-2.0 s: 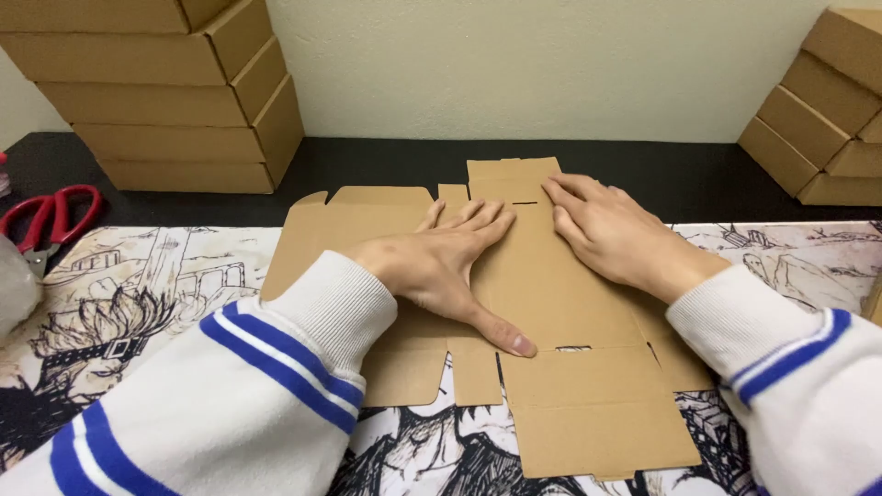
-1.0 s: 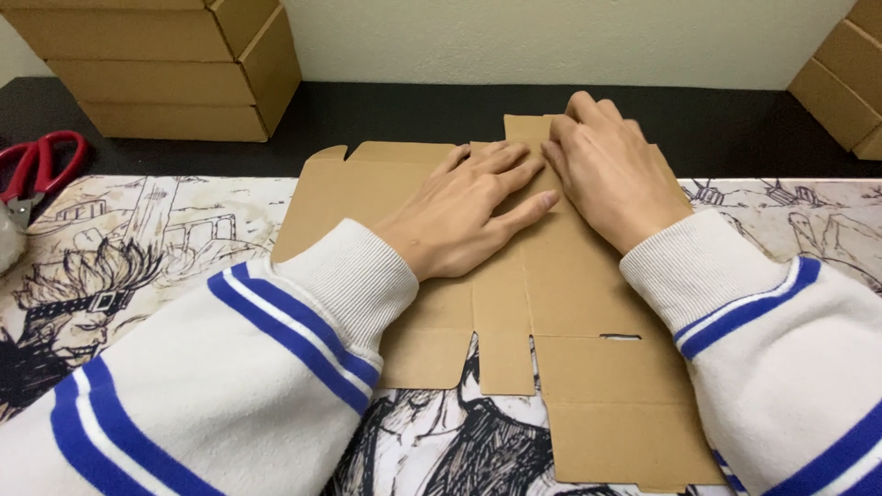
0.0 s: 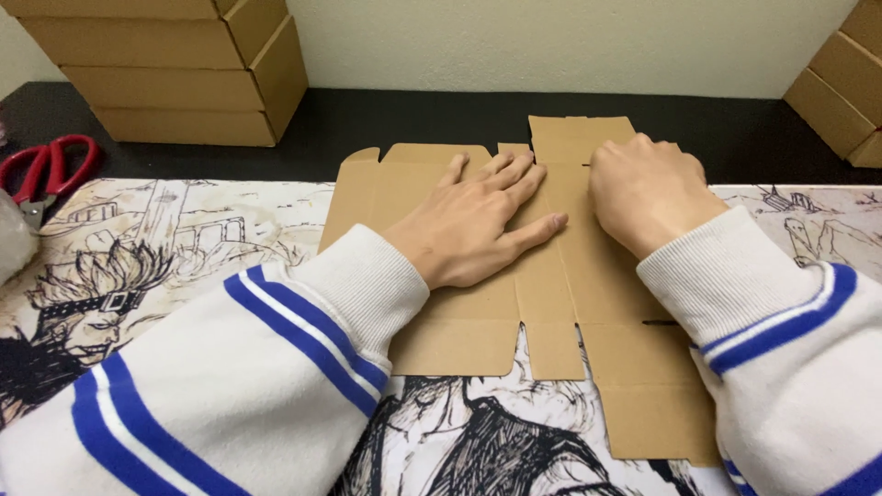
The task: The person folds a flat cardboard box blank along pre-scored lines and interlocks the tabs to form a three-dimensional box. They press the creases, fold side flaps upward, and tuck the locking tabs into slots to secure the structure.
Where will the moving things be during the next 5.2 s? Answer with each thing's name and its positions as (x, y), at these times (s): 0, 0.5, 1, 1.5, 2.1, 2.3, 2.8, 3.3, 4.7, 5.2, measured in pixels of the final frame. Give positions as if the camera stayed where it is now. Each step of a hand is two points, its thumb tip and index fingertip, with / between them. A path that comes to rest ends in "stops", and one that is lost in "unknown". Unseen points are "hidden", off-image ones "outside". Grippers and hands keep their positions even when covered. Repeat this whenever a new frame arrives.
flat brown cardboard box blank: (549, 262) (556, 270) (567, 273) (573, 266) (579, 269) (581, 268) (580, 266) (574, 262) stops
left hand: (562, 223)/(544, 166) (570, 225)/(558, 173) (563, 222)/(552, 174) (485, 199)/(474, 158) (454, 147)/(467, 190) (426, 129)/(440, 126) (407, 166)/(432, 119) (403, 154)/(442, 134) (453, 135)/(459, 139) (457, 121)/(451, 123)
right hand: (621, 183)/(616, 183) (606, 181)/(606, 169) (575, 170)/(583, 186) (576, 201)/(572, 211) (457, 188)/(470, 197) (419, 195)/(421, 195) (395, 237)/(395, 183) (374, 283)/(399, 173) (394, 221)/(416, 218) (386, 285)/(409, 176)

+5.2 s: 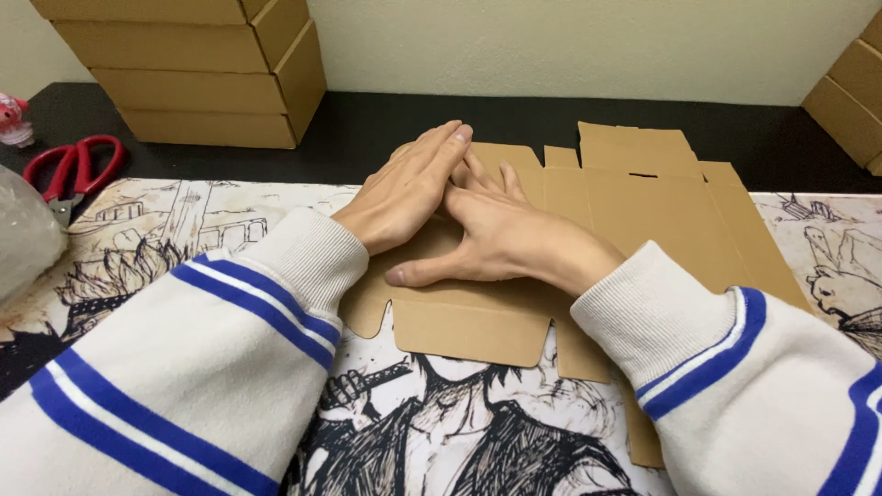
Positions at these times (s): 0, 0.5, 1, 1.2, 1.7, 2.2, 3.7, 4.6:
flat brown cardboard box blank: (582, 263) (581, 264) (578, 269) (574, 270) (561, 274) (500, 266) (508, 270) (511, 272)
left hand: (464, 123)/(458, 125) (477, 151)/(460, 129) (488, 192)/(473, 153) (491, 206)/(476, 169) (486, 309)/(469, 158) (416, 301)/(417, 157) (539, 337)/(517, 175) (556, 337)/(518, 178)
right hand: (391, 286)/(415, 177) (420, 303)/(442, 170) (532, 322)/(526, 186) (522, 325)/(525, 184) (543, 333)/(526, 189) (649, 348)/(575, 195) (649, 355)/(607, 186) (656, 411)/(553, 248)

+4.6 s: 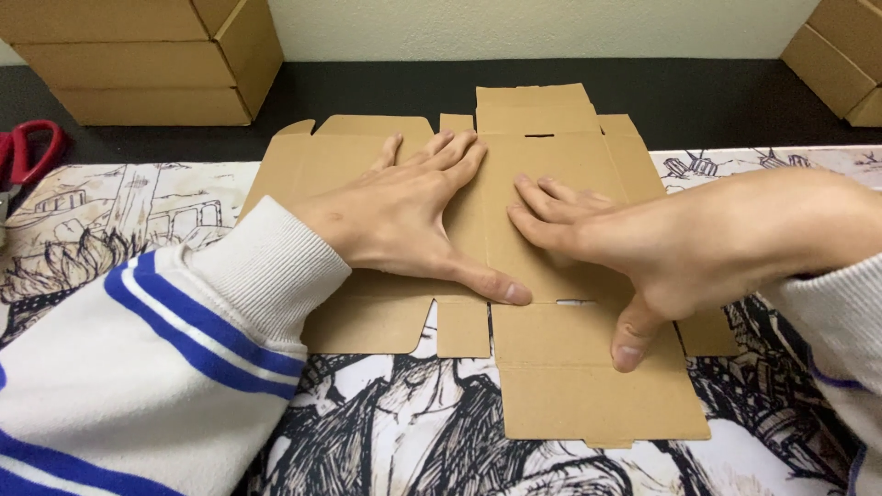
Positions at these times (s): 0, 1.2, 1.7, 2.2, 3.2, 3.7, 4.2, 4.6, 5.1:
flat brown cardboard box blank: (478, 238) (489, 234) (481, 231) (483, 211) (481, 216) stops
left hand: (517, 299)/(481, 141) (523, 287)/(500, 137) (491, 170)/(495, 149) (519, 116)/(515, 97) (529, 106)/(511, 135) (525, 113)/(489, 135) (530, 117)/(503, 136) (534, 118)/(529, 121) (533, 120)/(523, 123)
right hand: (622, 366)/(520, 213) (528, 142)/(538, 104) (525, 121)/(541, 124) (532, 119)/(541, 112) (538, 105)/(549, 117) (542, 87)/(576, 124) (545, 85)/(582, 121) stops

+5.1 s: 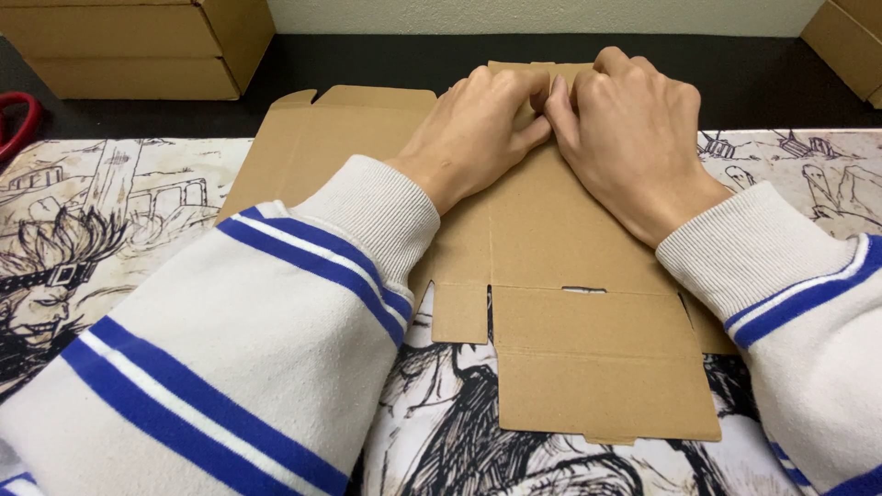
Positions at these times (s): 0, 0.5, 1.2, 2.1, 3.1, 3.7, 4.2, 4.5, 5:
left hand: (542, 115)/(530, 119) (544, 114)/(532, 118) (551, 115)/(525, 139) (552, 115)/(526, 136) (557, 119)/(535, 137) (555, 121)/(509, 160) stops
right hand: (560, 79)/(597, 114) (559, 82)/(580, 113) (560, 82)/(589, 115) (559, 84)/(585, 114) (573, 100)/(589, 132) (628, 152)/(626, 135) (664, 256)/(618, 131) (708, 311)/(623, 136) (741, 308)/(632, 140)

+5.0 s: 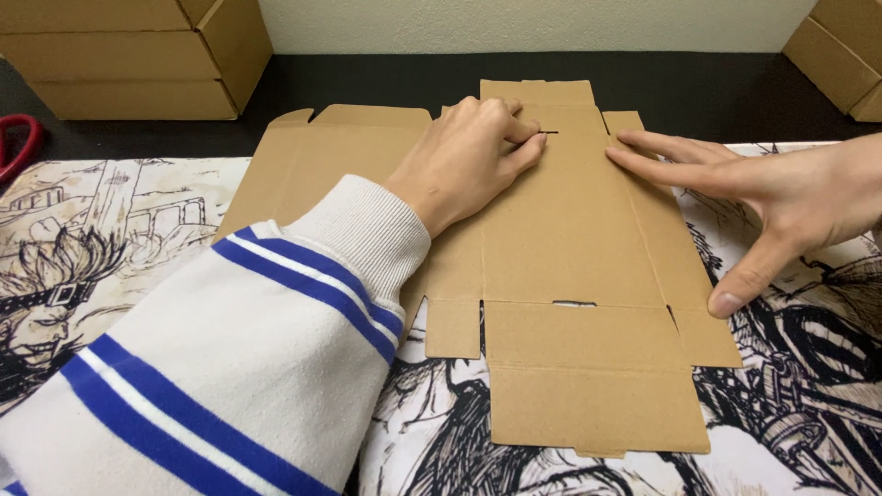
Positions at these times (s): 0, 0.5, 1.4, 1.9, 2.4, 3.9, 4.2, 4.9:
left hand: (542, 133)/(496, 166) (540, 132)/(492, 165) (540, 133)/(506, 171) (538, 133)/(524, 160) (540, 132)/(518, 165) (552, 142)/(536, 143) (542, 136)/(504, 159) (552, 310)/(525, 151)
right hand: (725, 311)/(617, 151) (705, 299)/(611, 147) (560, 364)/(552, 184) (533, 364)/(524, 187) (535, 364)/(526, 182) (580, 155)/(585, 115) (596, 176)/(605, 131) (594, 172)/(597, 132)

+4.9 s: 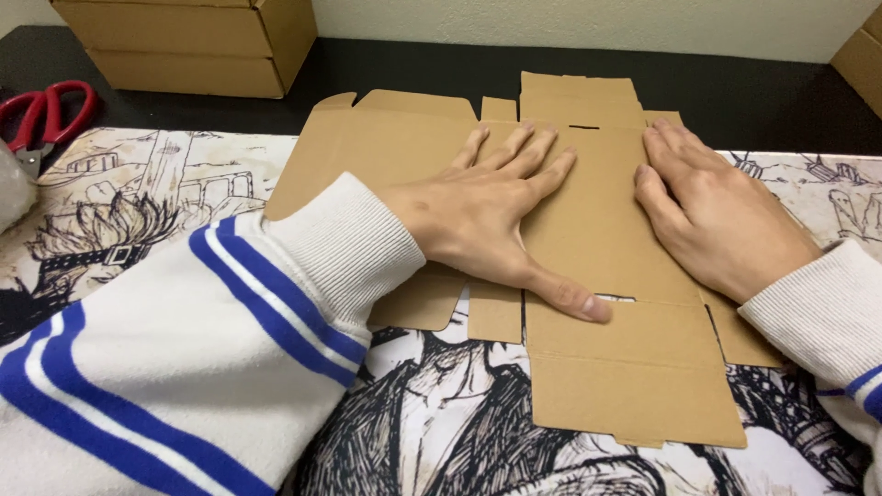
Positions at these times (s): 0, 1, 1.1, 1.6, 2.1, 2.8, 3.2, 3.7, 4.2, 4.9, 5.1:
left hand: (598, 314)/(571, 150) (597, 311)/(573, 151) (600, 312)/(573, 153) (599, 310)/(573, 150) (603, 305)/(576, 152) (617, 291)/(579, 143) (596, 222)/(581, 147) (594, 216)/(583, 145) (607, 272)/(574, 147) (568, 185)/(538, 110) (570, 181)/(538, 108)
right hand: (640, 175)/(643, 135) (639, 178)/(639, 136) (639, 178)/(641, 135) (637, 175)/(636, 140) (632, 179)/(644, 132) (594, 153)/(611, 110) (588, 298)/(640, 188) (604, 226)/(635, 161) (602, 115)/(602, 92) (599, 111)/(646, 145) (601, 106)/(653, 152)

